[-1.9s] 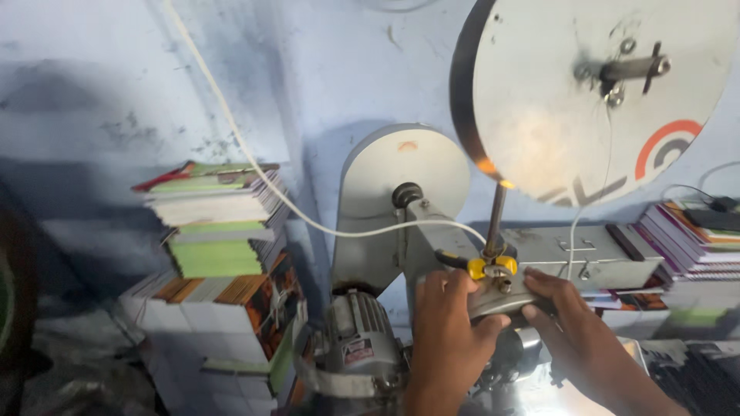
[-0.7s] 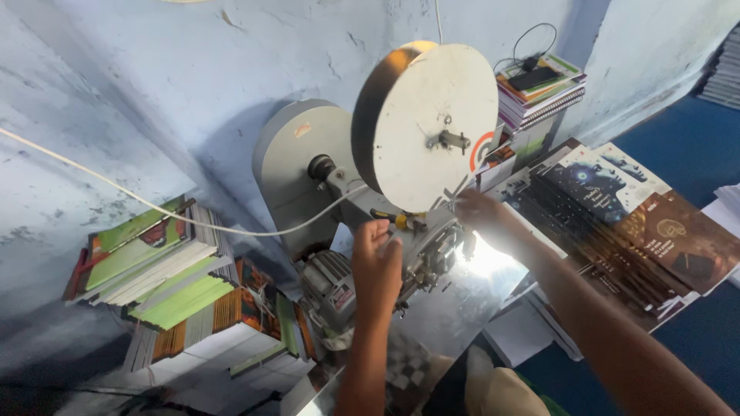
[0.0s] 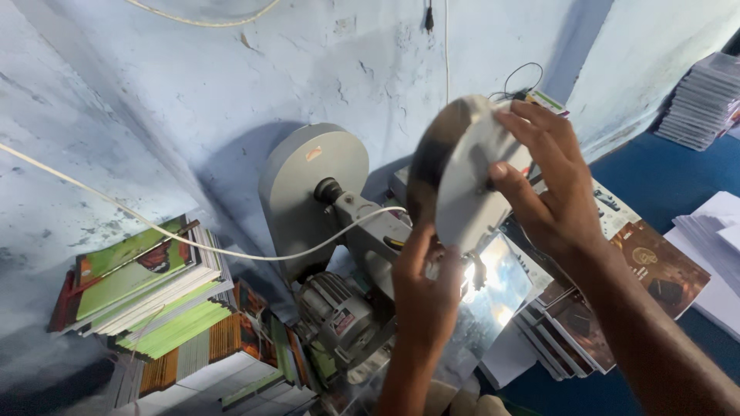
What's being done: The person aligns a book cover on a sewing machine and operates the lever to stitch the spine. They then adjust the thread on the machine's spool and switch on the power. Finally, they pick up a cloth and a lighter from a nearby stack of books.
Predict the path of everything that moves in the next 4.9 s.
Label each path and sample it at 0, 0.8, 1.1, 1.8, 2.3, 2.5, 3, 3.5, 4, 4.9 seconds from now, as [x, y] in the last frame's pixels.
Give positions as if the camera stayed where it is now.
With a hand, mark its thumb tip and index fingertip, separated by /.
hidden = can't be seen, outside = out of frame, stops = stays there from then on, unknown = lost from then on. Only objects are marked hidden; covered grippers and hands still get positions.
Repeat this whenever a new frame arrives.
wire spool with large round discs and blue core: [468, 176] [462, 167] [461, 175] [483, 175] [477, 177] [470, 174] [469, 173] [431, 158] [448, 164] [456, 168]
left hand: [455, 246]/[455, 229] [443, 233]/[448, 200] [436, 261]/[448, 227] [430, 276]/[455, 220] [444, 275]/[450, 195] [448, 276]/[456, 204] [439, 252]/[451, 202] [426, 238]/[418, 182] [440, 235]/[429, 186] [460, 243]/[439, 201]
right hand: [499, 165]/[505, 115] [487, 149]/[514, 113] [480, 146]/[522, 99] [550, 103]/[540, 148] [537, 102]/[531, 130] [532, 103]/[529, 116] [533, 118]/[522, 121] [463, 142]/[449, 138] [489, 143]/[486, 145] [489, 150]/[489, 137]

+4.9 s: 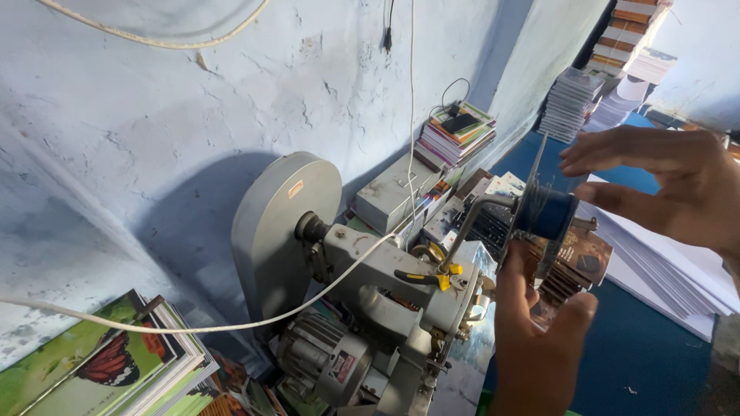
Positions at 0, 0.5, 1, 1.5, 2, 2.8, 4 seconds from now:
left hand: [586, 298]/[510, 244] [515, 274]/[528, 269] [534, 271]/[535, 278] [526, 260]/[535, 268] [533, 259]/[536, 264] [520, 248]/[530, 246] [527, 239]/[539, 240]
right hand: [586, 192]/[576, 177] [577, 188]/[573, 174] [576, 187]/[566, 171] [572, 191]/[562, 168] [575, 190]/[565, 178] [567, 176]/[553, 185] [554, 169]/[551, 170]

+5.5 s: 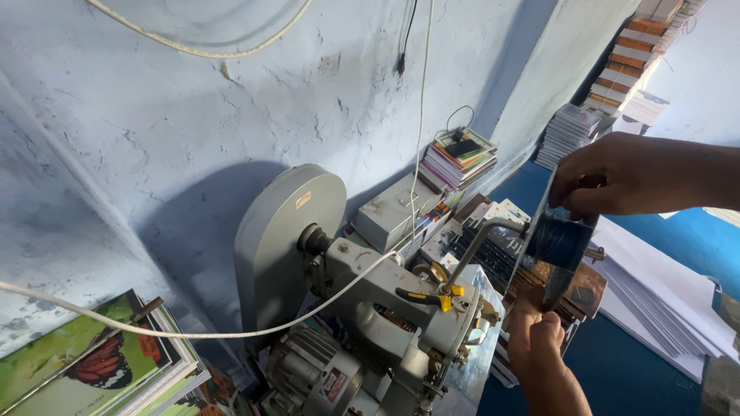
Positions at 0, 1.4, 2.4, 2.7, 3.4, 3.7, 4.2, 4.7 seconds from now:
wire spool with large round discs and blue core: [560, 242] [560, 245] [556, 228] [558, 225] [560, 229] [561, 230] [559, 229] [558, 222]
left hand: [546, 281]/[549, 274] [588, 304]/[572, 282] [623, 268]/[580, 269] [617, 263]/[573, 256] [614, 287]/[570, 266] [615, 276]/[567, 246] [610, 268]/[566, 239] [606, 256]/[567, 239]
right hand: [562, 204]/[557, 205] [559, 210]/[558, 213] [548, 204]/[547, 205] [551, 202]/[545, 203] [555, 196]/[547, 200] [560, 199]/[540, 199] [560, 222]/[553, 217] [587, 190]/[564, 216]

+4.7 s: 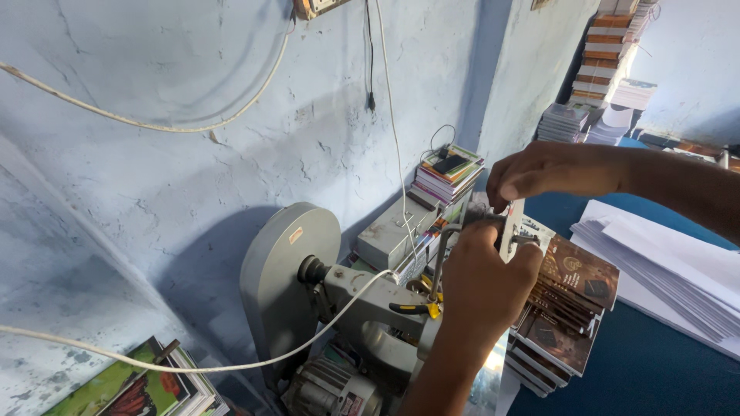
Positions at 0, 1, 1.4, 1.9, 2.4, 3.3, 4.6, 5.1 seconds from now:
wire spool with large round discs and blue core: [491, 222] [495, 231] [493, 232] [494, 234] stops
thin metal stitching wire strand: hidden [477, 215] [460, 240] [452, 272] [467, 301] [480, 257] hidden hidden
left hand: [527, 246]/[504, 236] [471, 227]/[470, 223] [447, 251]/[449, 253] [439, 288]/[441, 293] [459, 324]/[458, 321] [489, 291]/[482, 269] [505, 271]/[503, 263] [502, 257]/[487, 233]
right hand: [505, 191]/[503, 215] [510, 202]/[484, 203] [505, 173]/[512, 151] [505, 223]/[511, 169] [528, 246]/[512, 182] [539, 265]/[517, 213] [534, 267]/[518, 222] [540, 266]/[518, 224]

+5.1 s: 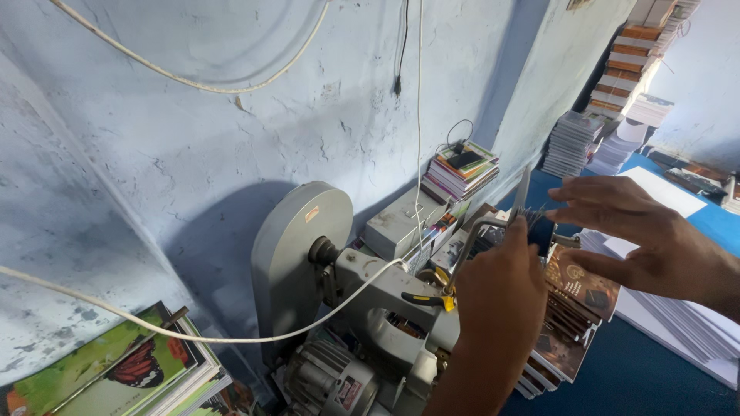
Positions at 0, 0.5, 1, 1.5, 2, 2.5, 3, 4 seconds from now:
thin metal stitching wire strand: hidden hidden hidden [507, 266] [500, 280] [501, 270] [491, 294] [483, 264]
left hand: [537, 251]/[522, 227] [545, 279]/[531, 235] [533, 297]/[521, 263] [506, 281]/[501, 278] [492, 294]/[499, 294] [484, 281]/[503, 284] [463, 316]/[482, 322] [462, 284]/[477, 280]
right hand: [572, 265]/[554, 220] [569, 268]/[549, 221] [565, 267]/[552, 221] [573, 255]/[560, 201] [573, 236]/[565, 172] [571, 232]/[569, 160] [564, 236]/[573, 168] [581, 224]/[566, 180]

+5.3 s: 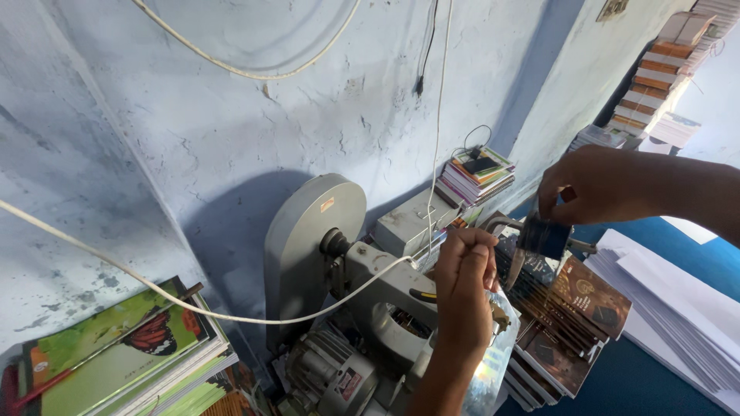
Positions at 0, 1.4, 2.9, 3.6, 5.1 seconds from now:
thin metal stitching wire strand: [506, 233] [516, 240] [469, 310] [462, 283] [467, 299]
left hand: [484, 249]/[493, 245] [500, 246]/[509, 250] [422, 356]/[429, 357] [405, 316]/[413, 308] [423, 335]/[428, 328]
right hand: [548, 217]/[546, 218] [548, 217]/[542, 219] [568, 174]/[572, 172] [577, 178]/[573, 170] [610, 262]/[582, 258]

